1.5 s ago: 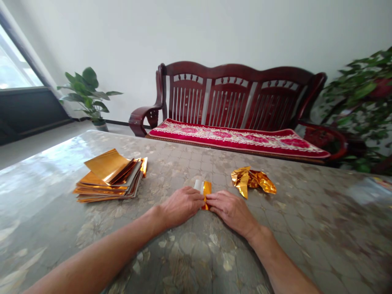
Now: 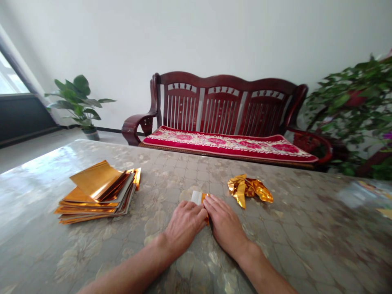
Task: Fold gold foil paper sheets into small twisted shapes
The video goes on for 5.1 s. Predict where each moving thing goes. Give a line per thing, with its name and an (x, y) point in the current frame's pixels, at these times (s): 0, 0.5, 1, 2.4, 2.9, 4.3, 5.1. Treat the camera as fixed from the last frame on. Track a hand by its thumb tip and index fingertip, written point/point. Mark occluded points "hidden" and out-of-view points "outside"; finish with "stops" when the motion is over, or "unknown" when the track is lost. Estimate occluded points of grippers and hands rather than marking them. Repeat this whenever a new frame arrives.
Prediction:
small gold foil paper sheet: (202, 203) (200, 203) (199, 198) (196, 197) stops
left hand: (206, 220)/(204, 219) (205, 218)/(204, 217) (189, 208)/(200, 211) (190, 210)/(195, 212) (184, 212)/(192, 212) (186, 211)/(189, 212) (191, 213)/(193, 212)
right hand: (213, 213)/(202, 202) (213, 205)/(205, 198) (199, 215)/(195, 214) (198, 207)/(198, 208) (198, 203)/(199, 205) (199, 199)/(199, 202) (199, 198)/(199, 202)

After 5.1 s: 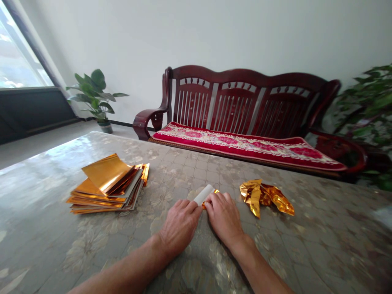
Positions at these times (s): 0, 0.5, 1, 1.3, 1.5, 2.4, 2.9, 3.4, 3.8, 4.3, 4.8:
small gold foil paper sheet: (205, 198) (205, 198) (205, 198) (205, 199) (206, 199) (206, 207) (209, 210) (210, 217) (211, 216) (210, 219) (211, 224)
left hand: (199, 217)/(201, 216) (198, 216)/(200, 217) (200, 214)/(200, 216) (198, 216)/(199, 217) (197, 216)/(199, 217) (205, 216)/(205, 215) (209, 227)/(211, 216) (213, 238)/(213, 225) (213, 240)/(213, 221) (211, 238)/(211, 222) (211, 240)/(210, 221)
right hand: (208, 201)/(208, 205) (208, 201)/(208, 205) (209, 202)/(210, 205) (211, 204)/(210, 205) (215, 203)/(212, 204) (210, 211)/(206, 215) (216, 202)/(211, 202) (217, 204)/(214, 205) (214, 207)/(212, 203) (211, 207)/(209, 210) (211, 208)/(207, 210)

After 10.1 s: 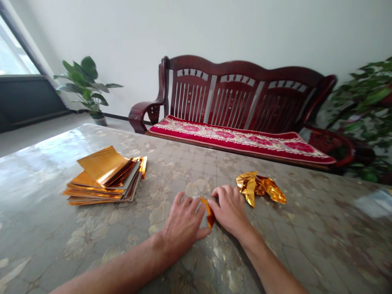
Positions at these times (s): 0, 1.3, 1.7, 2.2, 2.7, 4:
left hand: (210, 227)/(207, 208) (210, 220)/(209, 208) (211, 220)/(211, 210) (210, 220)/(213, 207) (208, 218)/(212, 207) (206, 219)/(208, 204)
right hand: (211, 200)/(214, 196) (212, 210)/(209, 202) (217, 212)/(211, 212) (211, 210)/(209, 201) (213, 208)/(210, 198) (214, 213)/(207, 214)

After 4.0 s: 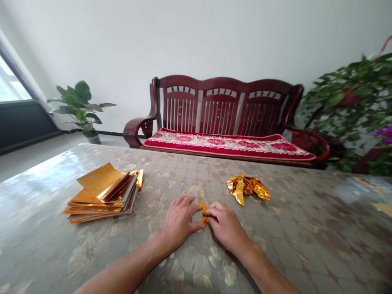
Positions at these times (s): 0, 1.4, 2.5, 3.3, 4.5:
small gold foil paper sheet: (203, 212) (199, 215) (203, 211) (208, 213) (215, 204)
left hand: (201, 222)/(203, 207) (191, 210)/(190, 185) (196, 215)/(207, 205) (202, 207)/(207, 206) (212, 204)/(216, 202)
right hand: (208, 216)/(202, 217) (208, 213)/(201, 215) (203, 213)/(203, 211) (204, 221)/(207, 213) (225, 211)/(216, 195)

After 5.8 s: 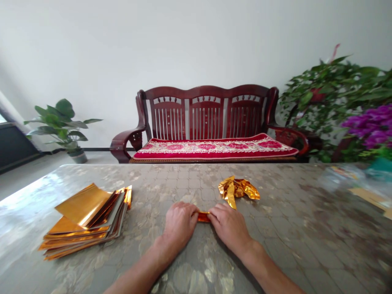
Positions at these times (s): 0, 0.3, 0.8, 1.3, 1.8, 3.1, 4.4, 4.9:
small gold foil paper sheet: (203, 217) (203, 220) (201, 218) (205, 218) (200, 211) (198, 206) (203, 221) (200, 218)
left hand: (196, 213)/(199, 215) (204, 215)/(201, 221) (198, 214)/(197, 218) (200, 218)/(201, 219) (196, 205)/(195, 198) (193, 201)/(188, 203) (202, 215)/(204, 223) (199, 208)/(200, 217)
right hand: (210, 213)/(212, 220) (207, 215)/(210, 221) (208, 213)/(210, 220) (210, 211)/(210, 221) (212, 205)/(204, 205) (208, 207)/(204, 197) (204, 212)/(201, 215) (206, 209)/(205, 212)

